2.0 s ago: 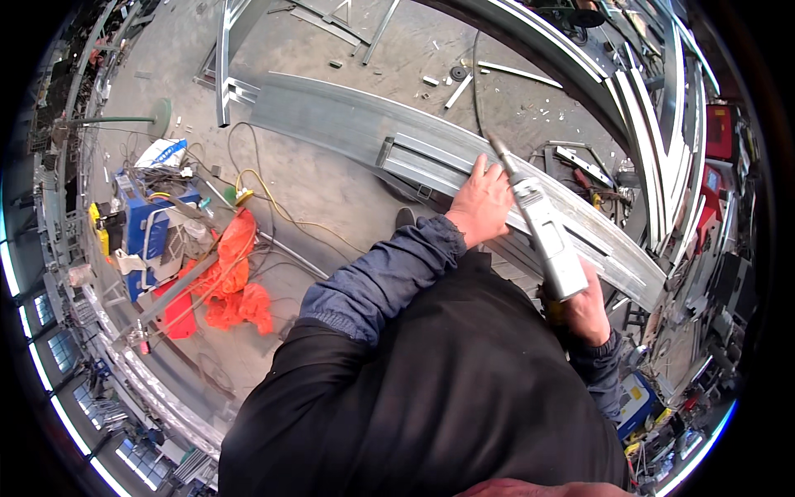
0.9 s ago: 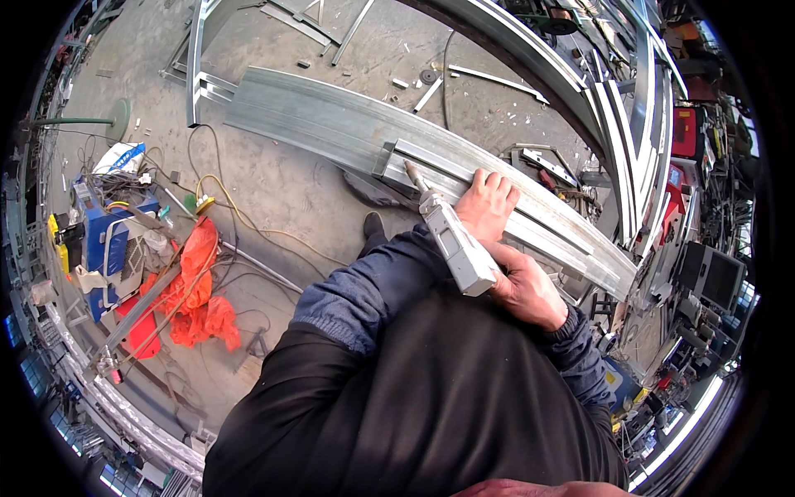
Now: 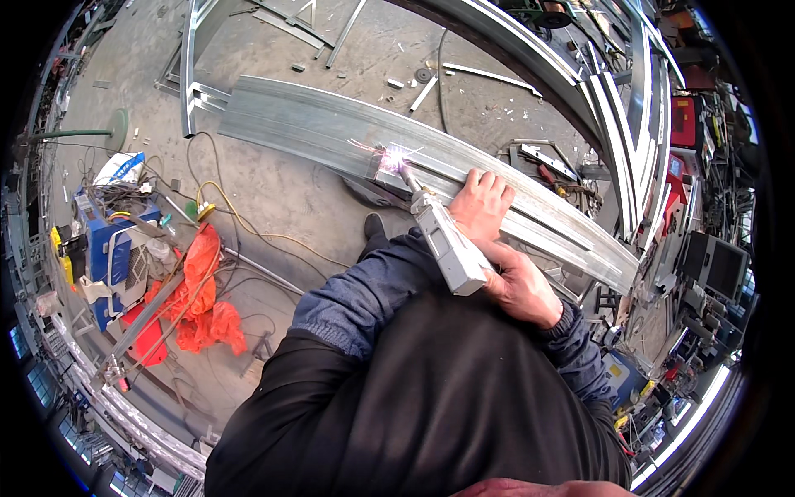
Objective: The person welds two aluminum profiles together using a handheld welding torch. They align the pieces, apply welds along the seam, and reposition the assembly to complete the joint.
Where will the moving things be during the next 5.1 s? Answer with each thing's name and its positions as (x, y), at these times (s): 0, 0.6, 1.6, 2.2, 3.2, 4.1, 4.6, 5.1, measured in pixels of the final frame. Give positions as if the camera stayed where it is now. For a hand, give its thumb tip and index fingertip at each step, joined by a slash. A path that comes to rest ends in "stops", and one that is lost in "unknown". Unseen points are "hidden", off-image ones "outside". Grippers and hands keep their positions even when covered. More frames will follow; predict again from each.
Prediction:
silver handheld welding torch with yellow grip: (446, 241) (450, 239) (452, 239) (456, 241) (463, 244) (568, 180) (484, 154) (480, 147)
left hand: (494, 226)/(503, 192) (495, 222)/(501, 193) (492, 226)/(502, 192) (492, 227)/(503, 190) (492, 227)/(503, 191) (492, 231)/(494, 200) (487, 236)/(490, 205) (498, 229)/(497, 199)
right hand: (470, 275)/(466, 246) (474, 274)/(469, 244) (477, 269)/(471, 252) (479, 274)/(474, 249) (485, 276)/(480, 249) (594, 224)/(569, 227) (520, 160)/(499, 191) (512, 153)/(487, 184)

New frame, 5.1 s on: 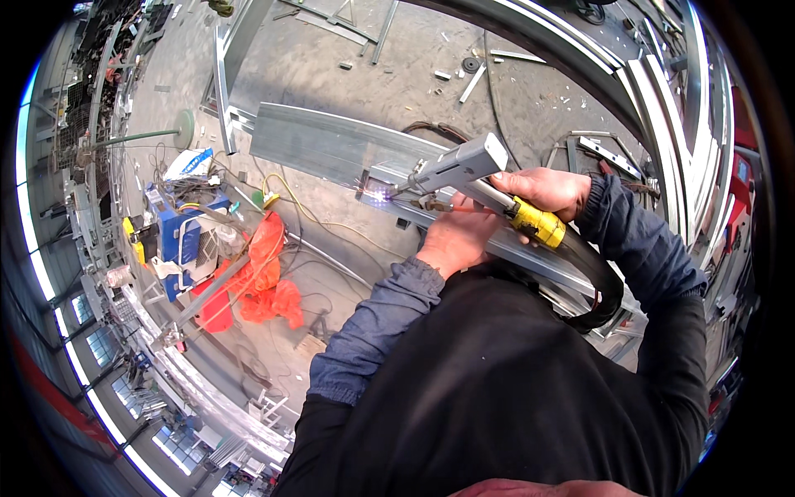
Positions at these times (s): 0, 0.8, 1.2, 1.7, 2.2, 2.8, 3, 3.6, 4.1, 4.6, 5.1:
silver handheld welding torch with yellow grip: (457, 168) (457, 170) (461, 170) (465, 171) (470, 174) (621, 253) (589, 316) (529, 322) (523, 314) (531, 313) (536, 310)
left hand: (500, 247)/(502, 214) (490, 240)/(498, 214) (493, 242)/(500, 212) (497, 241)/(502, 209) (487, 243)/(499, 209) (479, 239)/(496, 196) (481, 236)/(497, 191) (491, 232)/(500, 187) (490, 233)/(493, 192) stops
right hand: (490, 174)/(470, 205) (494, 175)/(474, 210) (496, 180)/(481, 212) (499, 181)/(482, 213) (507, 184)/(490, 217) (628, 304)/(596, 274) (588, 347)/(584, 314) (533, 359)/(533, 330) (534, 348)/(533, 321) (539, 348)/(535, 323) (543, 342)/(539, 324)

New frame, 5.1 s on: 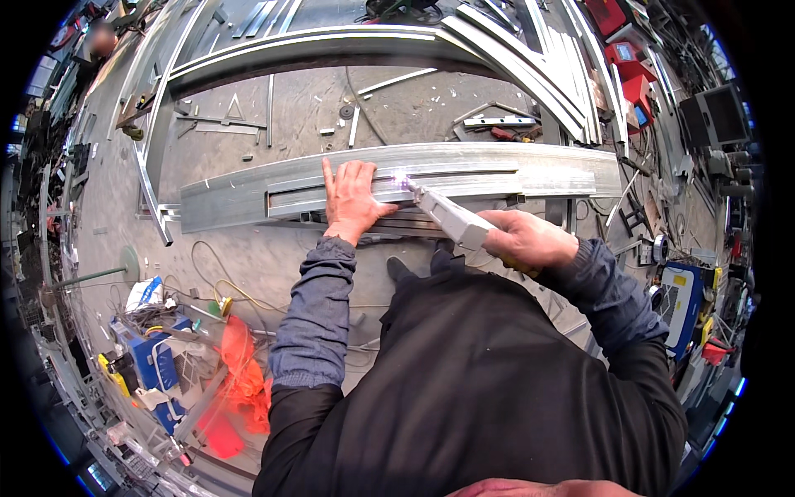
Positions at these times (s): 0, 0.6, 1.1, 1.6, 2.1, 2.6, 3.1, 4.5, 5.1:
silver handheld welding torch with yellow grip: (452, 217) (456, 217) (458, 217) (459, 216) (460, 218) (463, 217) (465, 217) (478, 140) (459, 142)
left hand: (394, 204)/(374, 167) (395, 205)/(375, 166) (392, 204)/(374, 168) (394, 204)/(375, 167) (394, 206)/(375, 168) (393, 204)/(375, 167) (393, 205)/(375, 167) (380, 216)/(368, 172) (378, 225)/(369, 175)
right hand: (477, 238)/(469, 234) (486, 237)/(471, 228) (487, 238)/(472, 228) (487, 238)/(475, 231) (490, 238)/(478, 229) (490, 237)/(478, 228) (493, 237)/(480, 227) (512, 137)/(511, 160) (485, 129)/(489, 161)

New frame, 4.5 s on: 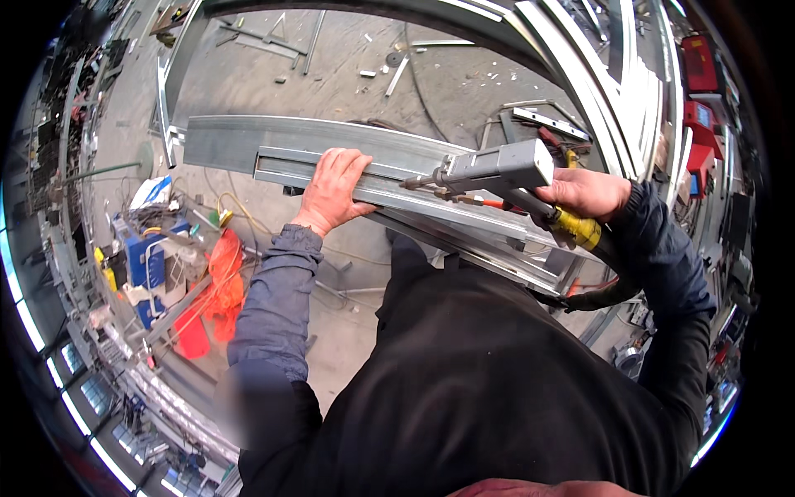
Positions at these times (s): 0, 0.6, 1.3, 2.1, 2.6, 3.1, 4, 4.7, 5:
silver handheld welding torch with yellow grip: (494, 173) (476, 161) (472, 162) (477, 161) (482, 163) (528, 159) (555, 291) (540, 281) (540, 281)
left hand: (371, 204)/(369, 157) (366, 213)/(369, 161) (370, 209)/(367, 163) (367, 211)/(364, 163) (368, 208)/(362, 163) (360, 207)/(362, 160) (470, 214)/(475, 174) (464, 220)/(472, 172) (462, 221)/(469, 164)
right hand: (534, 189)/(525, 208) (511, 160)/(502, 194) (506, 165)/(493, 196) (512, 167)/(515, 201) (516, 167)/(507, 199) (562, 176)/(548, 206) (565, 322)/(554, 301) (555, 313)/(548, 288) (556, 313)/(549, 288)

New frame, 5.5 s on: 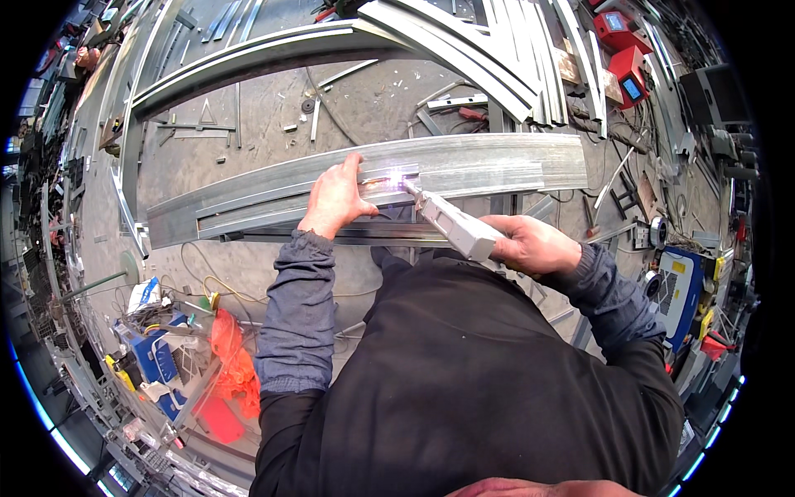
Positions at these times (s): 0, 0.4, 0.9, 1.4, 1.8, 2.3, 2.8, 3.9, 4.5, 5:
silver handheld welding torch with yellow grip: (455, 226) (457, 225) (459, 225) (459, 225) (461, 226) (462, 226) (464, 227) (471, 226) (485, 224) (502, 155)
right hand: (484, 249)/(472, 233) (484, 248)/(474, 234) (486, 247)/(475, 233) (487, 246)/(474, 230) (489, 247)/(475, 233) (489, 249)/(478, 234) (491, 249)/(480, 234) (502, 249)/(480, 231) (511, 246)/(490, 234) (545, 156)/(520, 162)

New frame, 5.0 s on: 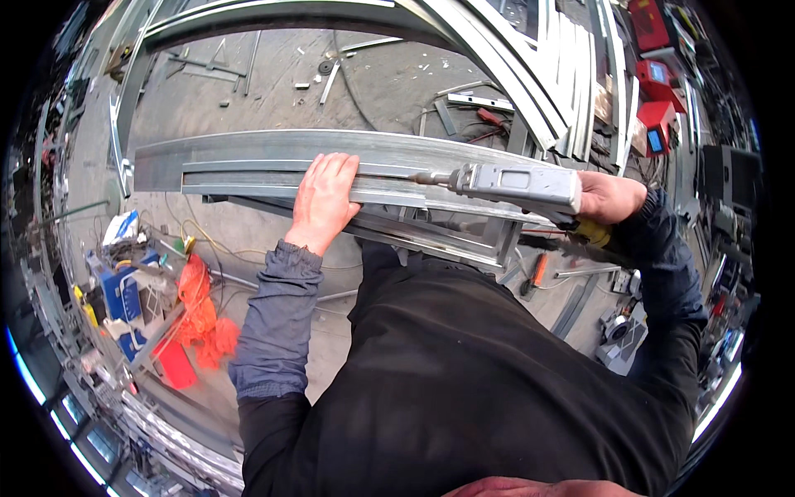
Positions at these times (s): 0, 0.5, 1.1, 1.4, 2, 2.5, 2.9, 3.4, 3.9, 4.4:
silver handheld welding torch with yellow grip: (519, 188) (484, 164) (481, 159) (482, 159) (484, 161) (485, 164) (522, 137) (480, 100) (470, 102) (481, 101)
left hand: (354, 201)/(355, 158) (351, 209)/(354, 163) (348, 213)/(353, 165) stops
right hand: (565, 206)/(535, 199) (518, 165)/(515, 185) (513, 157)/(510, 189) (514, 157)/(513, 190) (515, 161)/(513, 189) (518, 165)/(510, 188) (552, 156)/(543, 176) (489, 106)/(481, 118) (478, 109)/(477, 120) (505, 147)/(517, 126)

